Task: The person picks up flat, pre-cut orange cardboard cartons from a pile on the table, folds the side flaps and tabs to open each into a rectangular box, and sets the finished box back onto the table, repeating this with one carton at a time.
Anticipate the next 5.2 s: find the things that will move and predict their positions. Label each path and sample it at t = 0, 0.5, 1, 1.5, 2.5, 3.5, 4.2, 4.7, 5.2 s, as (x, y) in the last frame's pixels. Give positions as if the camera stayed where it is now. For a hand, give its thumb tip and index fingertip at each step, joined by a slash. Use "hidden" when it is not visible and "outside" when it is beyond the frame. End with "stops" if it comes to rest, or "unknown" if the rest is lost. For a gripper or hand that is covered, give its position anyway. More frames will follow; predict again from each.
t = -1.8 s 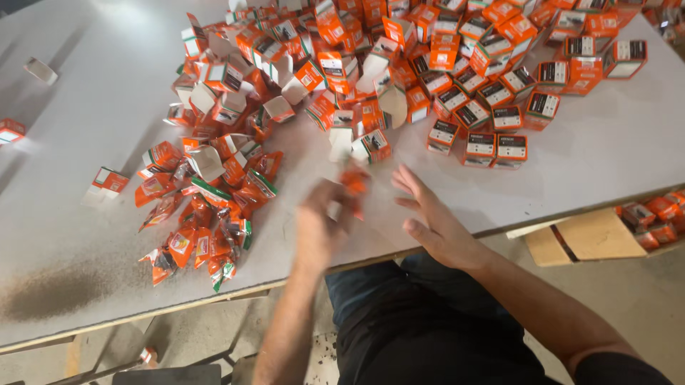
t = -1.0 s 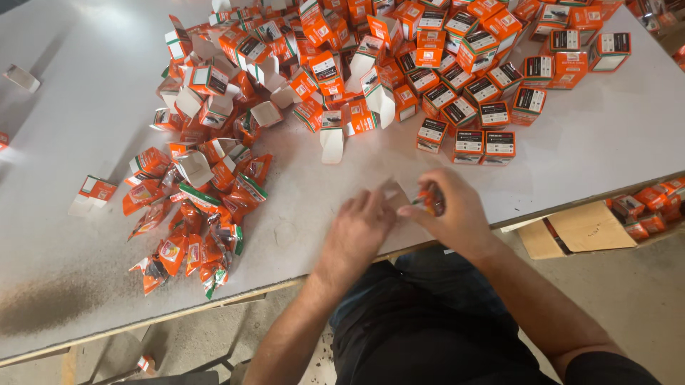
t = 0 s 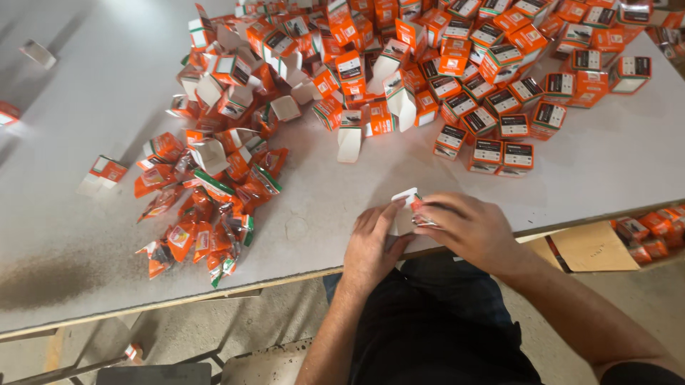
small orange carton: (404, 214) (373, 222) (389, 212) (408, 208) (399, 226) (462, 127) stops
small orange carton: (400, 104) (400, 104) (400, 104) (400, 104) (400, 104) (400, 104) (395, 98) (390, 225) (390, 222)
orange plastic parts pouch: (423, 214) (370, 223) (383, 217) (408, 208) hidden hidden hidden hidden hidden
orange plastic parts pouch: hidden hidden hidden hidden hidden (398, 215) (415, 218) (426, 220) (431, 211)
left hand: (409, 239)/(398, 201) (377, 246)/(362, 211) (387, 232)/(376, 203) (401, 233)/(401, 210) (398, 242)/(383, 222) (399, 181)/(372, 154) (396, 52)/(418, 4) (389, 229)/(381, 221) (411, 244)/(380, 223)
right hand: (423, 234)/(425, 208) (393, 241)/(375, 228) (390, 226)/(383, 206) (425, 220)/(427, 190) (400, 239)/(393, 224) (387, 225)/(376, 189) (419, 231)/(399, 196) (406, 224)/(423, 202) (406, 206)/(425, 189)

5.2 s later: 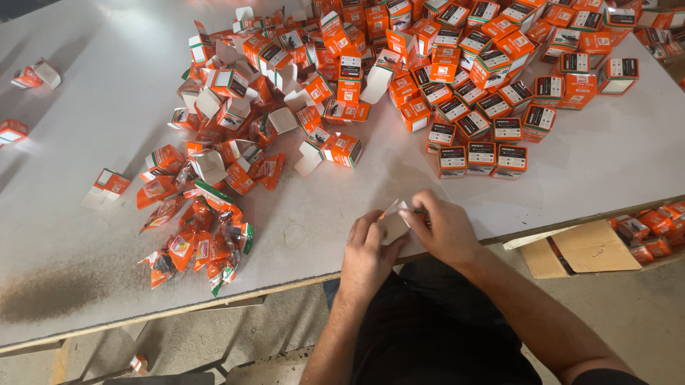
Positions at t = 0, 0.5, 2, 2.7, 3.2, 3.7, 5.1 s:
small orange carton: (393, 225) (386, 217) (395, 189) (397, 197) (400, 166) (360, 150) (360, 150)
small orange carton: (342, 150) (342, 150) (342, 150) (342, 150) (342, 150) (294, 119) (304, 132)
orange plastic parts pouch: (422, 217) (407, 216) (396, 192) hidden hidden hidden hidden
left hand: (407, 241)/(385, 226) (397, 237)/(379, 202) (393, 213)/(392, 190) (393, 217)/(373, 199) (322, 213)/(316, 190) outside (260, 195)/(190, 151)
right hand: (404, 214)/(417, 202) (401, 235)/(397, 211) (403, 211)/(402, 181) (398, 206)/(393, 188) (411, 182)/(403, 171) (236, 152)/(218, 118) (246, 163)/(187, 110)

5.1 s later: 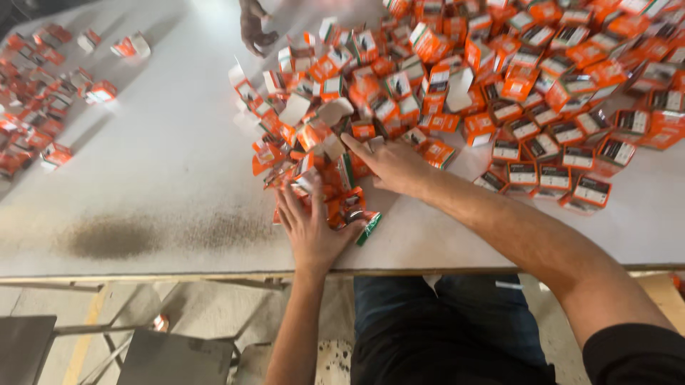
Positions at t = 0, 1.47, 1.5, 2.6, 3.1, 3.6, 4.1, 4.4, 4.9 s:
small orange carton: hidden (440, 246) (441, 246) (451, 244) (446, 237) (459, 241) (453, 253) (459, 256) (462, 257)
orange plastic parts pouch: hidden (475, 244) (474, 243) (453, 251) (448, 239) (460, 243) hidden hidden hidden
left hand: (373, 216)/(316, 160) (423, 263)/(420, 251) (426, 266)/(421, 254) (456, 266)/(449, 230) (447, 263)/(432, 230) (452, 264)/(457, 248) (452, 271)/(440, 254) (451, 274)/(436, 244) (448, 280)/(454, 271)
right hand: (364, 180)/(325, 120) (456, 238)/(461, 231) (456, 239)/(461, 231) (470, 262)/(456, 244) (450, 257)/(451, 227) (454, 264)/(479, 229) (463, 260)/(462, 238) (462, 273)/(463, 252) (470, 285)/(468, 263)

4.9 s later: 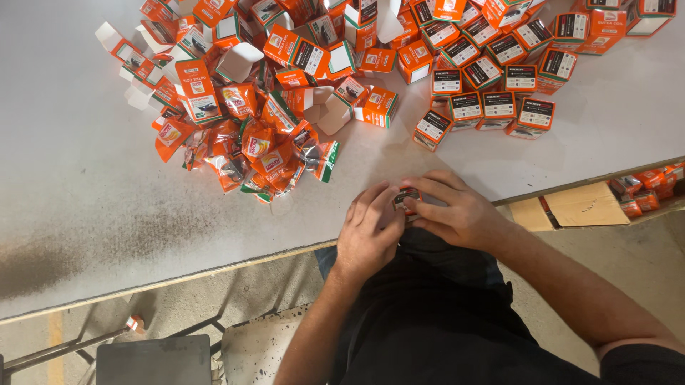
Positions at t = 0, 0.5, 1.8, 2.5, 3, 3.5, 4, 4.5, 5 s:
small orange carton: (406, 200) (409, 195) (498, 26) stops
small orange carton: (377, 107) (377, 107) (377, 107) (397, 184) (394, 189) (392, 180) (394, 178) (397, 176) (392, 178)
orange plastic parts pouch: hidden hidden hidden (426, 171) (433, 176) (440, 182) (397, 185) stops
left hand: (397, 224)/(400, 215) (399, 221)/(401, 205) (412, 113)/(382, 81) (368, 199)/(381, 176) (407, 222)/(384, 206) (396, 200)/(378, 164) (401, 203)/(391, 167) (398, 206)/(391, 190) (394, 199)/(388, 184)
right hand: (418, 224)/(412, 205) (417, 220)/(413, 202) (397, 190)/(387, 180) (406, 168)/(414, 147) (407, 171)/(411, 164) (434, 199)/(456, 162) (415, 185)/(404, 177) (404, 201)/(402, 170) (408, 201)/(403, 174)

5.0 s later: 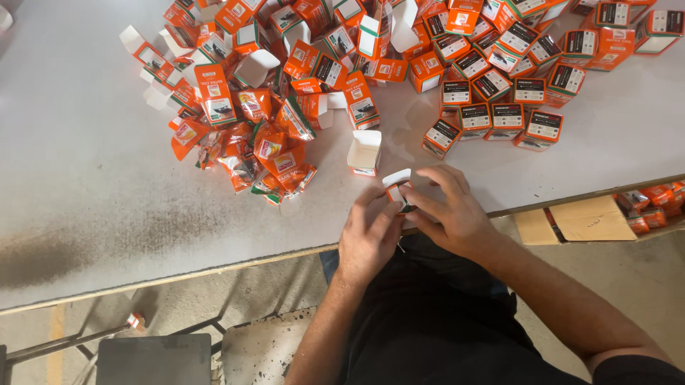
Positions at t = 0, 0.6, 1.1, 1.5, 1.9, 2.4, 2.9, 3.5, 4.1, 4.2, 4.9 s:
small orange carton: (398, 196) (405, 207) (413, 205) (550, 63) (555, 68) stops
small orange carton: (364, 154) (364, 154) (364, 154) (364, 154) (364, 154) (374, 155) (396, 179) (397, 187) (399, 184) (402, 186) (409, 188)
orange plastic parts pouch: hidden hidden hidden (279, 166) (422, 205) (440, 183) (431, 185) (428, 197) (400, 191) (402, 194) (413, 191)
left hand: (400, 217)/(394, 201) (402, 222)/(385, 206) (397, 231)/(396, 221) (305, 178)/(292, 159) (416, 218)/(410, 208) (370, 173)/(367, 163) (388, 195)/(376, 196) (400, 207)/(387, 172) (406, 207)/(393, 178) (409, 209)/(396, 178) (407, 213)/(406, 190)
right hand: (414, 219)/(410, 192) (409, 218)/(403, 197) (420, 228)/(411, 210) (551, 89)/(557, 64) (421, 215)/(425, 166) (419, 179)/(428, 178) (415, 177)/(412, 165) (418, 216)/(424, 183) (417, 205)/(401, 183) (406, 198)/(402, 182) (427, 188)/(424, 166)

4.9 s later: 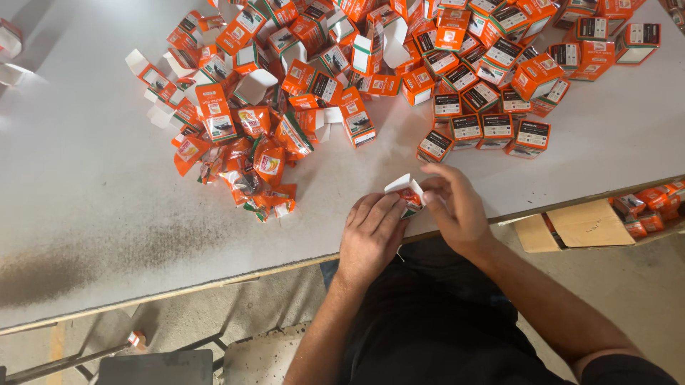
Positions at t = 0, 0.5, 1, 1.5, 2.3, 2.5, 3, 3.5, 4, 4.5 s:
small orange carton: (406, 198) (390, 211) (393, 212) (469, 93) (461, 74) stops
small orange carton: (356, 118) (356, 118) (356, 118) (356, 118) (356, 118) (356, 118) (344, 120) (403, 206) (404, 213) (399, 213)
orange plastic parts pouch: hidden hidden hidden hidden (409, 197) (445, 194) (438, 195) (432, 196) (434, 199) (424, 201)
left hand: (404, 222)/(403, 200) (392, 232)/(388, 217) (394, 230)/(394, 214) (346, 191)/(346, 172) (397, 195)/(390, 178) (428, 201)/(415, 149) (381, 149)/(361, 124) (397, 236)/(417, 208) (388, 233)/(390, 219) (406, 236)/(392, 223)
right hand: (423, 197)/(419, 176) (396, 218)/(397, 195) (401, 227)/(397, 214) (462, 104)/(471, 86) (406, 204)/(384, 164) (423, 187)/(417, 166) (452, 174)/(445, 190) (411, 195)/(411, 179) (416, 197)/(418, 188) (411, 200)/(419, 185)

